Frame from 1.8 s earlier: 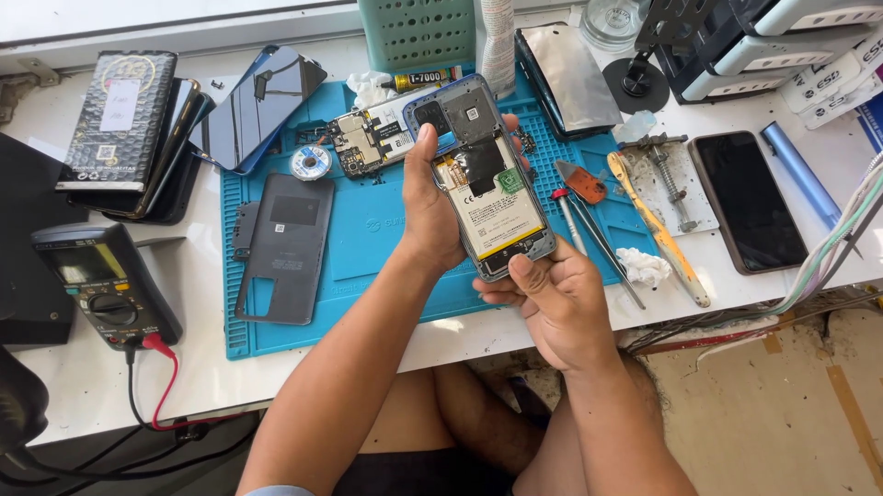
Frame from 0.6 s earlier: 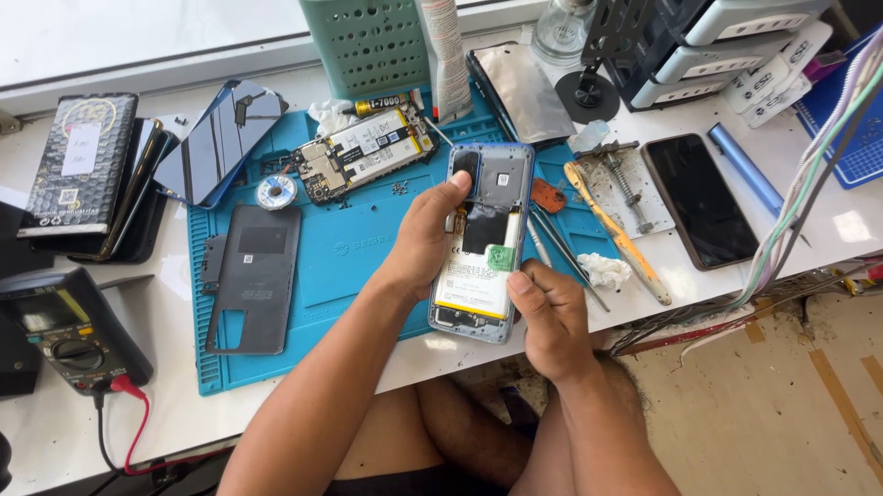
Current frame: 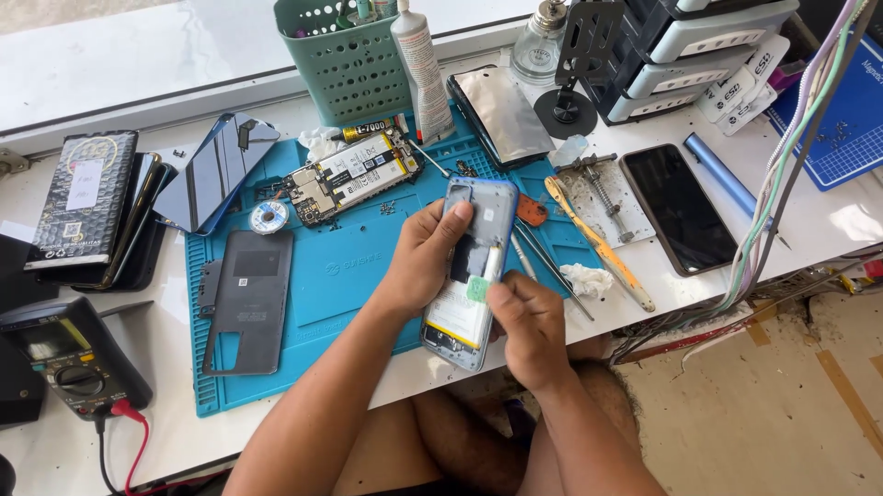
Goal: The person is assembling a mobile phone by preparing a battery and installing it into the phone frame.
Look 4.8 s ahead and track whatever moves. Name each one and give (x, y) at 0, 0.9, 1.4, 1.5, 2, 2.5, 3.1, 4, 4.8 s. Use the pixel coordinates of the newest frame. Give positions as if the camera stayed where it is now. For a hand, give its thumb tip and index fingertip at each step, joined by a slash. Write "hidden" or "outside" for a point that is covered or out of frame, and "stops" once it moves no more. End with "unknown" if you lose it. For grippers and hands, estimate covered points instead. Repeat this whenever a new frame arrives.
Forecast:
opened blue smartphone with exposed battery: (469, 273) (443, 242) (470, 273) (486, 286) (501, 308) (500, 317) (487, 293) (469, 270) (475, 284)
left hand: (472, 206)/(473, 240) (430, 174)/(451, 200) (470, 207)/(478, 232) (494, 225)/(497, 247) (517, 251)/(516, 270) (531, 265)/(521, 292) (489, 219)/(502, 245) (455, 192)/(469, 221) (441, 189)/(465, 220)
right hand: (494, 286)/(494, 325) (477, 306)/(483, 350) (510, 280)/(494, 309) (534, 267)/(515, 289) (561, 252)/(544, 290) (567, 258)/(566, 304) (535, 270)/(506, 300) (504, 296)/(463, 300) (491, 304)/(468, 301)

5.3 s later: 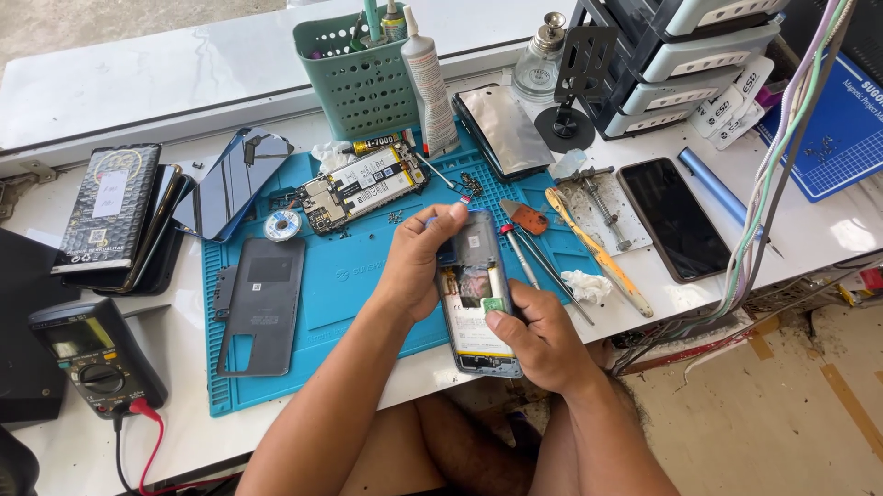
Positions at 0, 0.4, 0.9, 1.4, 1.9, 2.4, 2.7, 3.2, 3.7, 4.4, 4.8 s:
opened blue smartphone with exposed battery: (476, 291) (471, 294) (495, 278) (497, 280) (492, 290) (511, 274) (523, 271) (532, 263) (547, 257) (574, 245) (583, 242)
left hand: (462, 209)/(463, 228) (459, 206)/(456, 227) (459, 210)/(490, 220) (452, 205)/(481, 223) (447, 207)/(472, 235) (482, 224)/(496, 273) (492, 237)/(509, 274) (491, 251)/(535, 248) (510, 273)/(545, 239) (519, 280)/(534, 294) (527, 274)/(537, 300)
right hand: (491, 312)/(475, 317) (483, 313)/(467, 323) (514, 297)/(496, 286) (519, 298)/(499, 283) (510, 312)/(493, 302) (530, 294)/(513, 270) (543, 291)/(526, 266) (554, 284)/(539, 261) (564, 277)/(549, 249) (585, 269)/(581, 249) (593, 270)/(589, 250)

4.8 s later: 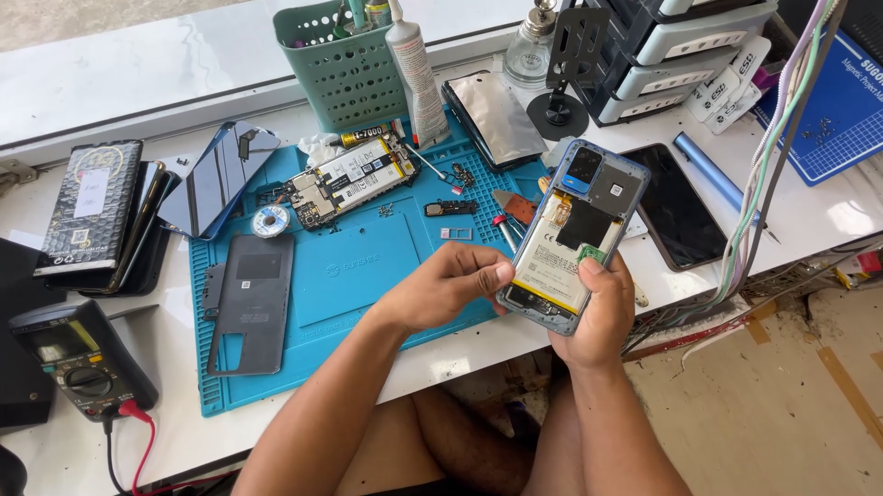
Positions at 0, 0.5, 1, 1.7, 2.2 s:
opened blue smartphone with exposed battery: (574, 234) (591, 230) (514, 234) (508, 232) (462, 264)
left hand: (517, 268)/(529, 295) (522, 301)/(537, 309) (497, 245)/(484, 263) (498, 250)/(472, 270) (428, 304)/(441, 197)
right hand: (585, 262)/(581, 242) (602, 261)/(599, 240) (523, 262)/(513, 257) (463, 308)/(497, 239) (454, 342)/(466, 247)

